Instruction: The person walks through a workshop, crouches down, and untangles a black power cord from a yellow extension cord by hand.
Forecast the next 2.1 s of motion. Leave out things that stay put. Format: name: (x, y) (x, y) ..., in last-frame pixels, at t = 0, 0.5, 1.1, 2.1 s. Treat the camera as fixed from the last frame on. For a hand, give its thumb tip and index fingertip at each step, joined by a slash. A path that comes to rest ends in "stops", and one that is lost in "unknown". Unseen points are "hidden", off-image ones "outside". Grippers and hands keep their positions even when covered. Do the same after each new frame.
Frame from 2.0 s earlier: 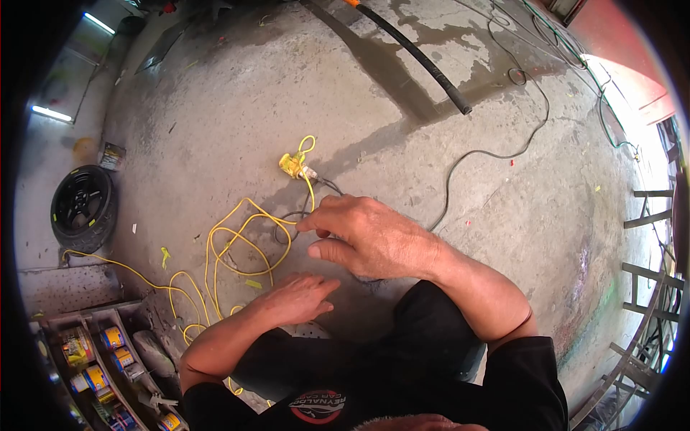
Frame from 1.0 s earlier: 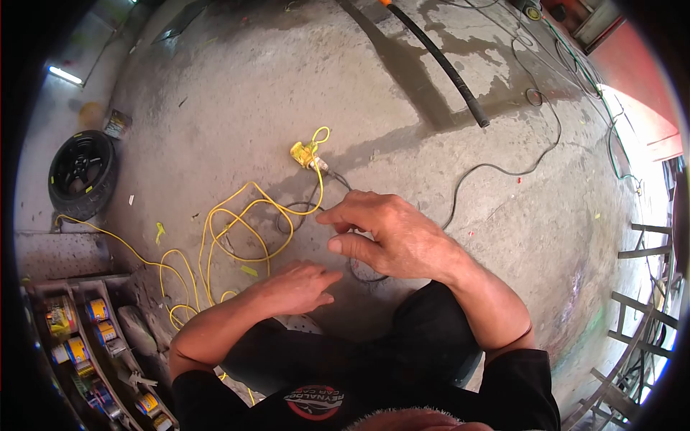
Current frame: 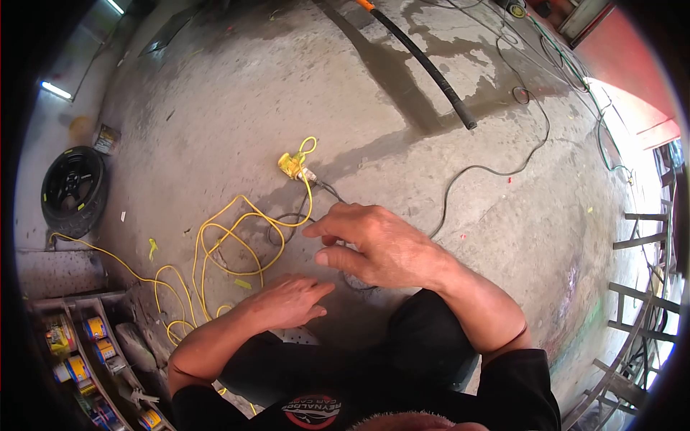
right hand: (321, 260)/(309, 233) (323, 264)/(311, 235) (324, 265)/(312, 237) (447, 190)/(460, 195)

